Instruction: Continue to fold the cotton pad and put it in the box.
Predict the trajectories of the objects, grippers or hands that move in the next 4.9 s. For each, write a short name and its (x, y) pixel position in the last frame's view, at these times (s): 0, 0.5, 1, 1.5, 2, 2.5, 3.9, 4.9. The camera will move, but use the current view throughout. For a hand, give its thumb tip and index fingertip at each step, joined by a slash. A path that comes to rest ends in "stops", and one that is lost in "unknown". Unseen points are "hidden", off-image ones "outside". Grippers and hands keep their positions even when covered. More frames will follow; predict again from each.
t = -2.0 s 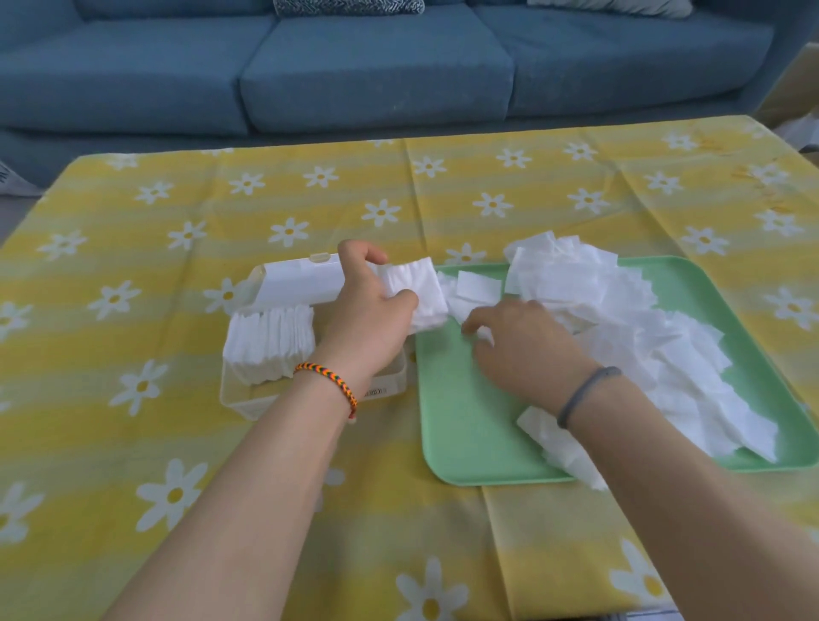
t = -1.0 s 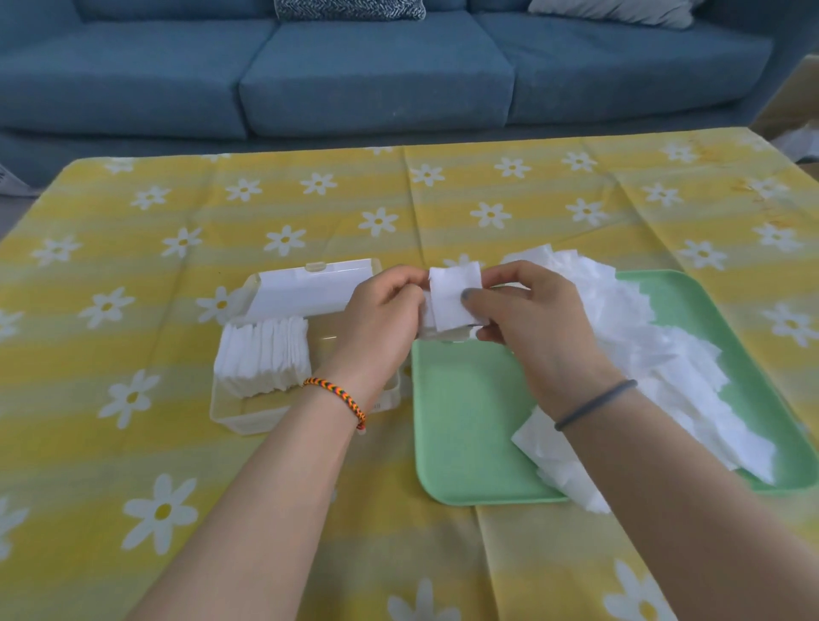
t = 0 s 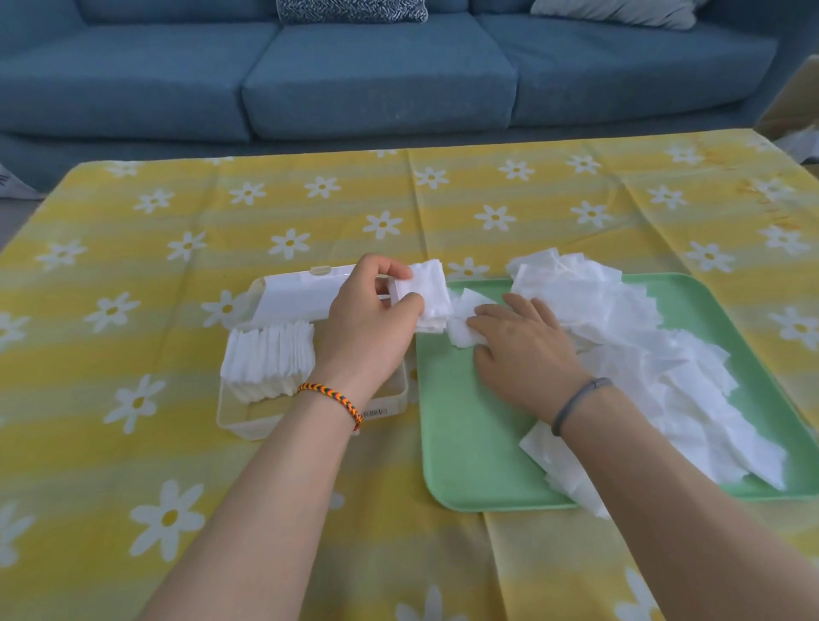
stack of white cotton pads: (421, 294) (424, 297) (437, 306) (427, 295) (409, 290) (432, 308) (447, 316) (438, 312)
white cotton pad: (477, 305) (482, 279) (446, 290) (430, 292) hidden hidden hidden hidden
white cotton pad: (462, 328) (462, 328) (462, 328) (462, 328) (456, 310) (465, 305) (467, 308) (457, 306)
left hand: (409, 301)/(412, 274) (401, 310)/(424, 276) (426, 282)/(442, 275) (407, 297)/(410, 274) (380, 297)/(405, 274) (407, 303)/(443, 284) (434, 309)/(432, 284) (425, 303)/(450, 293)
right hand: (484, 341)/(467, 322) (500, 288)/(492, 275) (462, 301)/(480, 285) (480, 286)/(475, 284) (475, 348)/(461, 328) (475, 299)/(485, 262) (482, 294)/(493, 274) (472, 308)/(478, 283)

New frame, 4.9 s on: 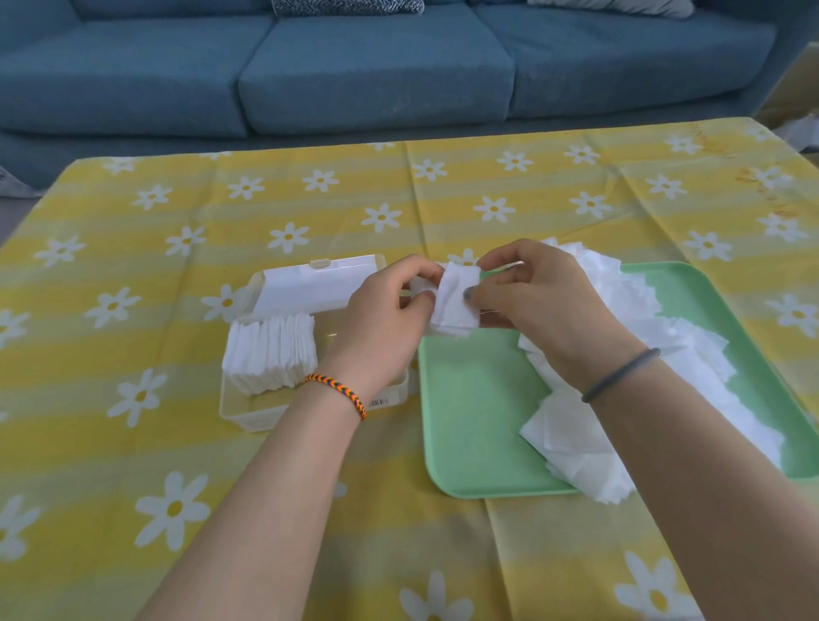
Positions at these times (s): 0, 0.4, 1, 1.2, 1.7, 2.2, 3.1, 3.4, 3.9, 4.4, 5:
stack of white cotton pads: (438, 302) (441, 296) (447, 297) (445, 295) (443, 292) (407, 270) (452, 293) (467, 291) (511, 314) (520, 327) (524, 333)
white cotton pad: (457, 296) (492, 260) (453, 287) (449, 286) (446, 284) hidden hidden hidden hidden hidden hidden
white cotton pad: hidden hidden hidden hidden hidden (444, 307) (461, 277) (473, 283) hidden hidden hidden
white cotton pad: hidden hidden hidden hidden hidden hidden hidden hidden (570, 434) (578, 353) (534, 325)
left hand: (425, 293)/(450, 283) (413, 297)/(438, 286) (437, 265)/(446, 271) (435, 281)/(438, 266) (422, 279)/(417, 269) (386, 277)/(399, 257) (435, 272)/(455, 264) (450, 283)/(450, 260) (478, 323)/(503, 304) (487, 343)/(521, 312) (512, 305)/(522, 311)
right hand: (472, 297)/(477, 272) (506, 267)/(505, 253) (474, 292)/(473, 276) (469, 293)/(470, 277) (467, 285)/(468, 274) (477, 346)/(432, 314) (476, 289)/(492, 264) (492, 291)/(500, 276) (591, 442)/(546, 405) (600, 355)/(597, 349) (553, 329)/(560, 322)

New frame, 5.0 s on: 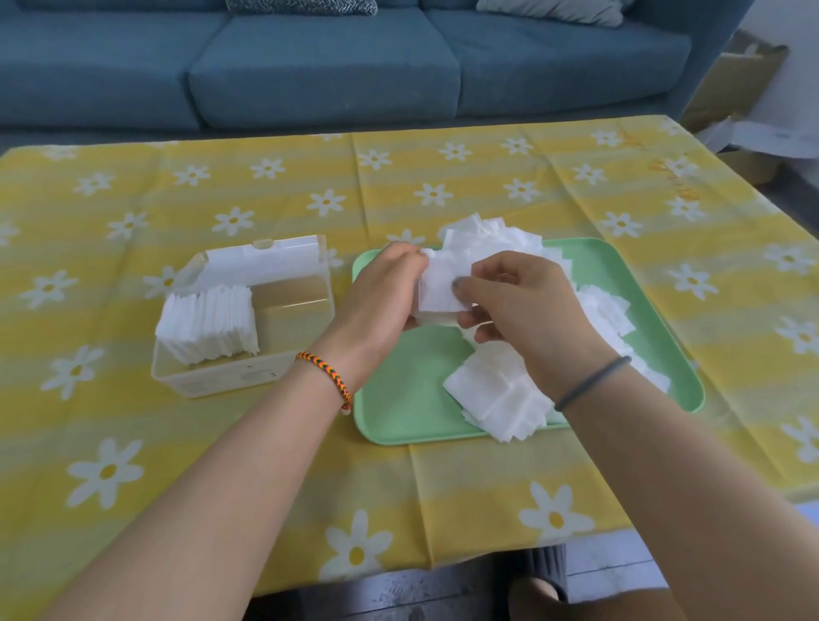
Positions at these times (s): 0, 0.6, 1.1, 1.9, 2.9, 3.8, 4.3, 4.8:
stack of white cotton pads: (438, 291) (437, 293) (444, 299) (452, 304) (430, 303) (444, 302) (439, 299) (424, 293)
white cotton pad: hidden (508, 361) (510, 292) (461, 286) hidden hidden hidden hidden
white cotton pad: (475, 385) (475, 385) (475, 385) (475, 385) (473, 324) (452, 290) (443, 291) hidden
left hand: (424, 265)/(437, 272) (406, 285)/(425, 282) (422, 299)/(443, 282) (452, 288)/(459, 283) (413, 307)/(425, 289) (426, 263)/(433, 288) (426, 270)/(428, 279) (393, 276)/(407, 275)
right hand: (459, 284)/(466, 278) (536, 362)/(492, 340) (528, 276)/(523, 257) (476, 271)/(485, 253) (493, 328)/(491, 331) (470, 293)/(473, 280) (457, 298)/(467, 284) (508, 374)/(471, 351)

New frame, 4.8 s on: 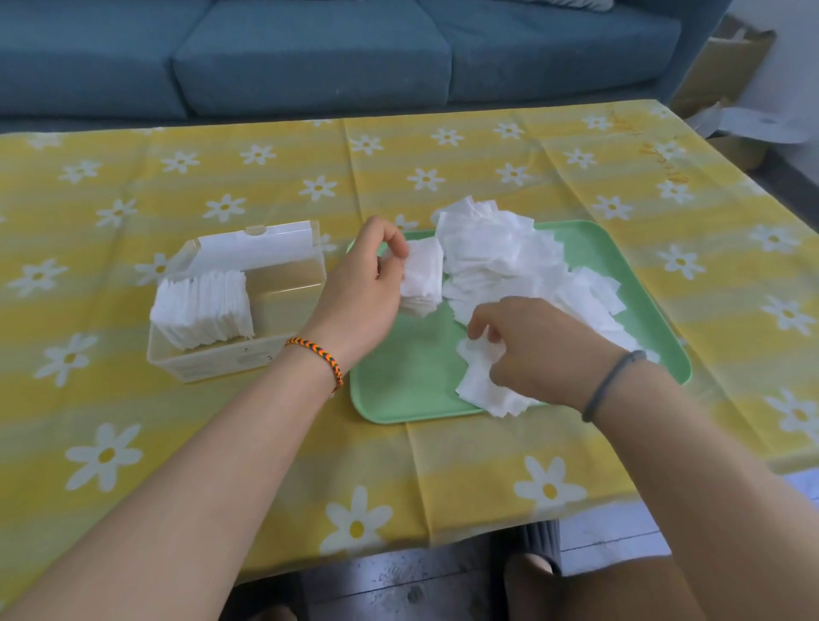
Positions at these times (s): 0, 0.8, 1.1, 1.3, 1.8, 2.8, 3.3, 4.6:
stack of white cotton pads: (418, 273) (421, 286) (431, 287) (429, 293) (431, 288) (418, 276) (425, 274) (403, 254)
white cotton pad: (481, 355) (465, 288) (452, 285) (448, 278) (434, 280) hidden hidden hidden
white cotton pad: hidden hidden hidden hidden hidden (488, 257) (453, 268) (405, 249)
left hand: (388, 257)/(402, 256) (416, 294)/(422, 262) (416, 275)/(440, 262) (413, 256)/(439, 265) (418, 277)/(420, 259) (407, 280)/(409, 256) (408, 239)/(412, 267) (381, 239)/(372, 257)
right hand: (503, 351)/(466, 330) (489, 293)/(476, 261) (466, 278)/(475, 229) (467, 262)/(483, 222) (467, 249)/(479, 222) (503, 242)/(500, 250) (470, 259)/(459, 241) (456, 249)/(454, 232)

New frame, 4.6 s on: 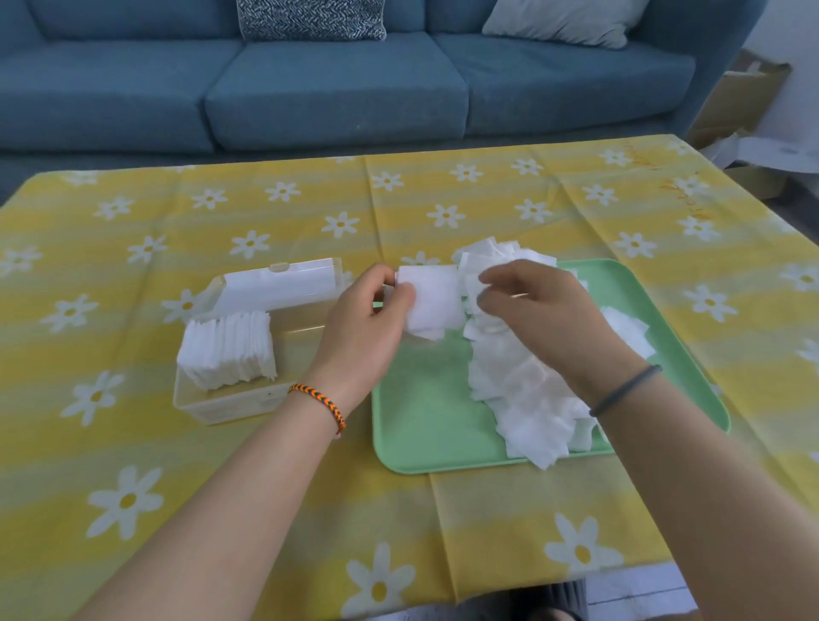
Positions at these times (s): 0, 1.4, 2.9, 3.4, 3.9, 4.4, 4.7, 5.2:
stack of white cotton pads: (429, 301) (443, 322) (432, 324) (436, 322) (426, 314) (425, 317) (425, 317) (432, 326)
white cotton pad: hidden hidden hidden hidden hidden (513, 347) (496, 299) (442, 313)
left hand: (406, 285)/(398, 304) (424, 294)/(432, 305) (434, 323)/(438, 302) (427, 312)/(425, 302) (401, 312)/(416, 305) (423, 324)/(426, 297) (424, 325)/(426, 298) (411, 295)/(444, 300)
right hand: (482, 296)/(479, 279) (469, 299)/(469, 286) (459, 307)/(457, 277) (459, 300)/(458, 269) (513, 365)/(477, 342) (514, 340)/(498, 345) (513, 291)/(501, 285) (454, 315)/(456, 285)

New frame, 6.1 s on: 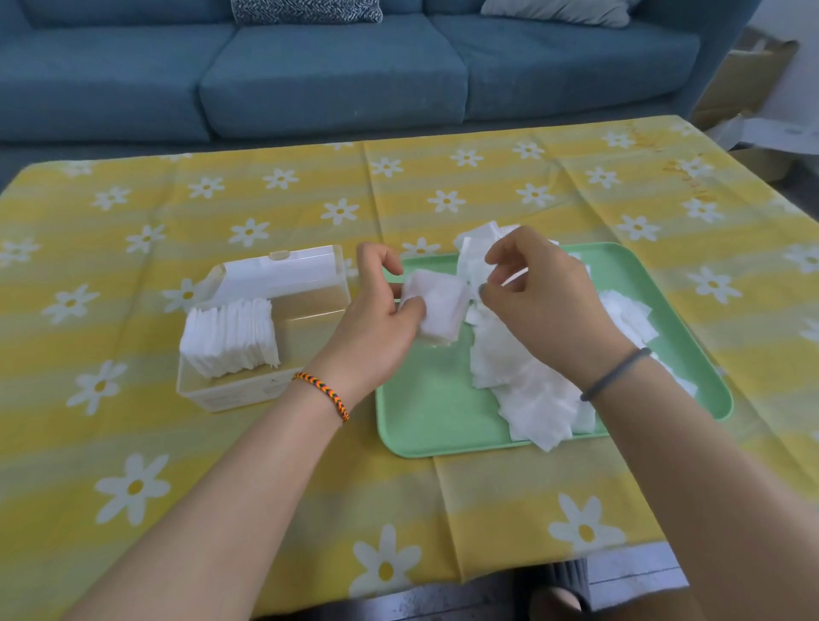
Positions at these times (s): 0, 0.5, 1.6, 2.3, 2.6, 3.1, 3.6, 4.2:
white cotton pad: hidden (511, 341) (449, 299) (437, 299) hidden hidden hidden hidden
white cotton pad: hidden hidden (489, 363) (489, 363) (487, 363) (484, 315) (483, 284) (463, 287)
left hand: (409, 300)/(402, 275) (404, 300)/(425, 283) (435, 279)/(442, 288) (405, 296)/(420, 285) (407, 298)/(423, 293) (397, 294)/(410, 287) (398, 294)/(410, 286) (445, 285)/(435, 299)
right hand: (494, 286)/(489, 263) (519, 336)/(496, 336) (468, 299)/(465, 272) (509, 362)/(486, 339) (499, 362)/(481, 338) (505, 307)/(495, 292) (486, 280)/(475, 269) (467, 284)/(465, 276)

